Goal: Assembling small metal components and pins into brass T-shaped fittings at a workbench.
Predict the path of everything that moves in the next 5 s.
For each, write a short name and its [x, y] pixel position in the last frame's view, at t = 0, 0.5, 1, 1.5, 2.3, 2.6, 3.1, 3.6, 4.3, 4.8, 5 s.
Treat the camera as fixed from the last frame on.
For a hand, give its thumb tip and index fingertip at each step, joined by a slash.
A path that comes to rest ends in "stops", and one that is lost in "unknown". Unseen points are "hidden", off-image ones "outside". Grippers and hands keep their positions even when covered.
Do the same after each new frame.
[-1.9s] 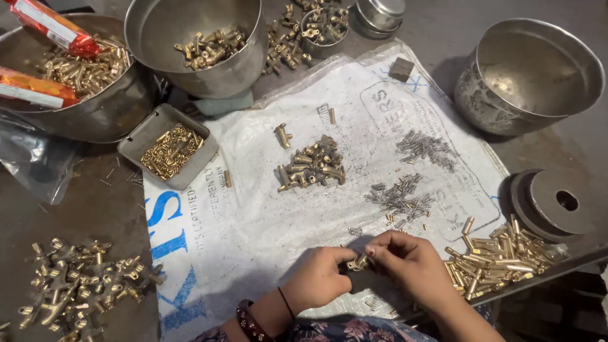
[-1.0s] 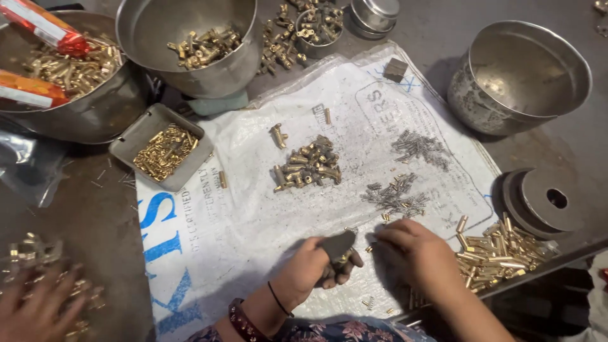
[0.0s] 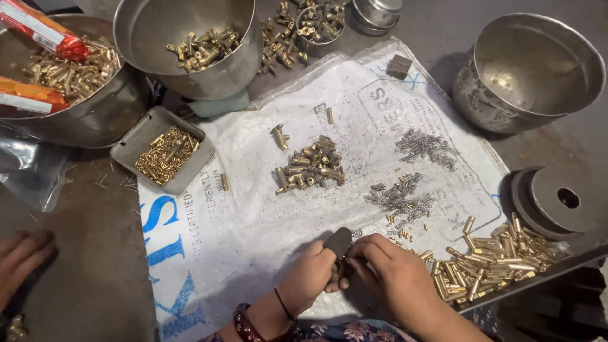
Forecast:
brass T-shaped fitting: [339, 269] [308, 254] [272, 236] [229, 215] [84, 295] stops
brass T-shaped fitting: hidden hidden hidden hidden [326, 233] [357, 257] [361, 263] [362, 257] [368, 265] [355, 270] [354, 260]
left hand: [339, 242]/[348, 257] [347, 242]/[352, 274] [272, 198]/[284, 166] [238, 231]/[232, 191] [331, 256]/[340, 228] [356, 272]/[369, 254] [368, 279]/[372, 261] [372, 273]/[375, 269] [358, 283]/[373, 275] [361, 258]/[367, 271] [355, 244]/[365, 254]
right hand: [354, 266]/[355, 257] [355, 270]/[360, 264] [367, 266]/[371, 259] [462, 204]/[466, 197] [405, 237]/[407, 215] [416, 249]/[414, 237] [378, 264]/[377, 258] [464, 223]/[476, 215] [384, 250]/[385, 249] [384, 263]/[383, 250] [377, 255]/[377, 244]

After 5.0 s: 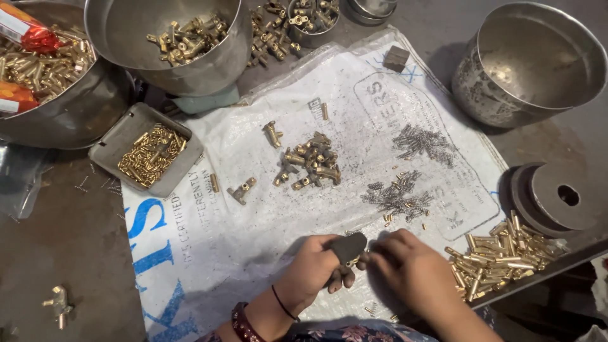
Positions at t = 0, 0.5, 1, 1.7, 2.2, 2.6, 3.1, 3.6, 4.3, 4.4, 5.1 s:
brass T-shaped fitting: [352, 261] [341, 260] [233, 273] [57, 294] stops
brass T-shaped fitting: [241, 190] [241, 190] [241, 190] [246, 184] [339, 238] [365, 257] [364, 256] [357, 255] [360, 257] [361, 259] [341, 249]
left hand: [354, 245]/[364, 255] [340, 230]/[351, 250] [352, 238]/[356, 258] [247, 201]/[238, 185] [348, 253]/[344, 212] [368, 271]/[376, 239] [364, 273]/[371, 267] [351, 277]/[366, 263] [354, 278]/[365, 266] [362, 275]/[362, 266] [346, 229]/[358, 254]
right hand: [376, 255]/[376, 243] [365, 260]/[364, 247] [365, 267]/[368, 254] [385, 251]/[389, 240] [386, 245]/[385, 224] [386, 266]/[388, 254] [464, 229]/[470, 218] [387, 272]/[378, 247] [382, 245]/[374, 235] [379, 250]/[371, 239] [380, 261]/[378, 246]

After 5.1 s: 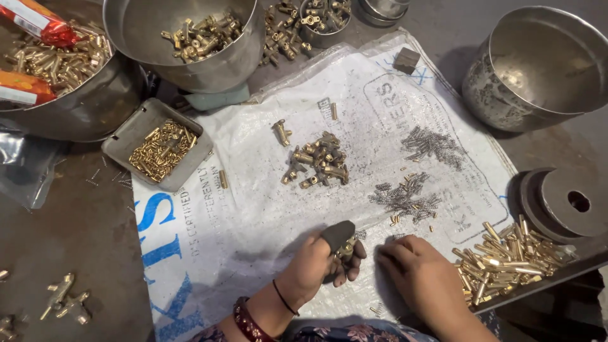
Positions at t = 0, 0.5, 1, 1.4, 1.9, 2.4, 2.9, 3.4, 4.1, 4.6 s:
brass T-shaped fitting: [345, 250] [339, 254] [340, 256] [277, 271] [188, 291] [86, 315] stops
pile of brass T-shaped fittings: [317, 161] [317, 161] [317, 161] [317, 161] [322, 159] [325, 200] stops
brass T-shaped fitting: hidden hidden hidden hidden hidden hidden [355, 243] [367, 262] [362, 262] [364, 256]
left hand: [350, 229]/[362, 254] [334, 228]/[347, 235] [334, 244]/[346, 255] [215, 198]/[210, 178] [300, 166]/[310, 142] [304, 208]/[298, 184] [346, 265]/[364, 232] [360, 285]/[375, 267] [377, 282]/[381, 264] [367, 276]/[375, 264]
right hand: [384, 262]/[381, 246] [359, 253]/[361, 242] [365, 268]/[371, 260] [400, 239]/[401, 227] [332, 164]/[332, 130] [397, 204]/[387, 191] [404, 259]/[395, 241] [393, 258]/[392, 244] [443, 233]/[446, 217] [445, 228]/[440, 210]

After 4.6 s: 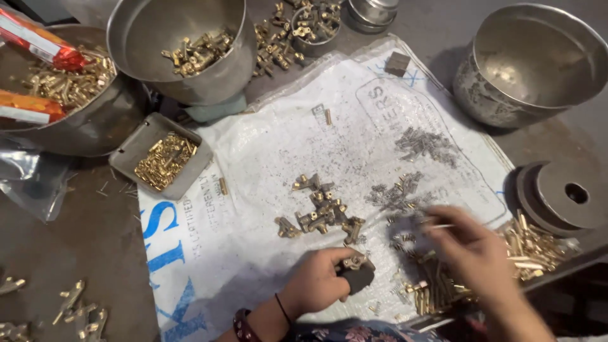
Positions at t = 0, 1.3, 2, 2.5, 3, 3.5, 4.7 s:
brass T-shaped fitting: [354, 262] [341, 273] [334, 272] [333, 263] hidden hidden hidden
brass T-shaped fitting: [353, 229] [353, 229] [353, 229] [353, 229] [345, 230] [338, 264] [348, 260]
left hand: [358, 282]/[366, 270] [348, 254]/[352, 278] [336, 245]/[343, 264] [332, 238]/[341, 258] [353, 266]/[354, 283] [343, 280]/[363, 265] [356, 280]/[364, 269]
right hand: [431, 230]/[425, 213] [390, 225]/[390, 215] [349, 269]/[350, 259] [347, 271]/[346, 260] [358, 235]/[361, 221] [408, 209]/[407, 200] [406, 259]/[394, 240]

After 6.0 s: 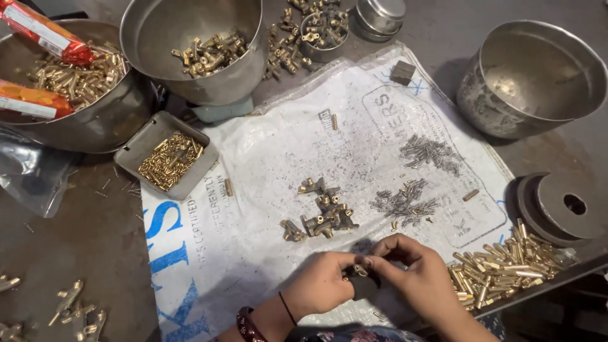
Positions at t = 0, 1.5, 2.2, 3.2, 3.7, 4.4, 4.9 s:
brass T-shaped fitting: [359, 271] [341, 260] hidden hidden hidden hidden hidden
brass T-shaped fitting: hidden hidden [353, 246] [358, 272] [355, 269] [351, 269] [351, 272]
left hand: [363, 284]/[369, 272] [339, 232]/[352, 251] [353, 268]/[361, 239] [372, 291]/[381, 282] [363, 284]/[377, 278] [368, 283]/[370, 276] [368, 287]/[364, 279]
right hand: [374, 262]/[379, 255] [360, 264]/[361, 253] [382, 228]/[381, 220] [389, 251]/[391, 236] [393, 258]/[385, 241] [380, 272]/[376, 263] [372, 273]/[375, 266]

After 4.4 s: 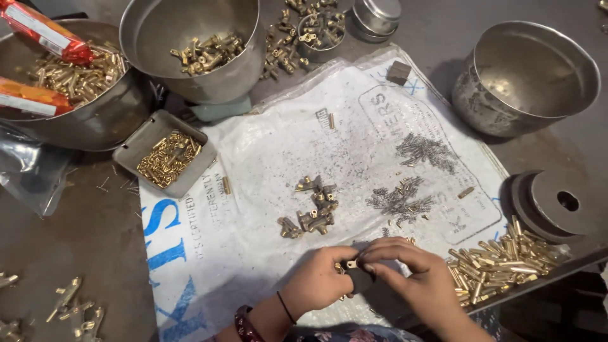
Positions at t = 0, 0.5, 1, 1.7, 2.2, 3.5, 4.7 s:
brass T-shaped fitting: [348, 266] [348, 269] [355, 260] [349, 269] [351, 278] hidden hidden
left hand: [364, 280]/[367, 273] [365, 284]/[361, 276] [362, 272]/[369, 264] [361, 282]/[361, 276] [362, 261]/[366, 276] [194, 249]/[191, 230] [363, 282]/[374, 256]
right hand: [377, 269]/[373, 260] [368, 270]/[371, 263] [463, 207]/[461, 191] [370, 265]/[365, 259] [400, 232]/[396, 218] [412, 245]/[408, 241] [402, 250]/[402, 236]

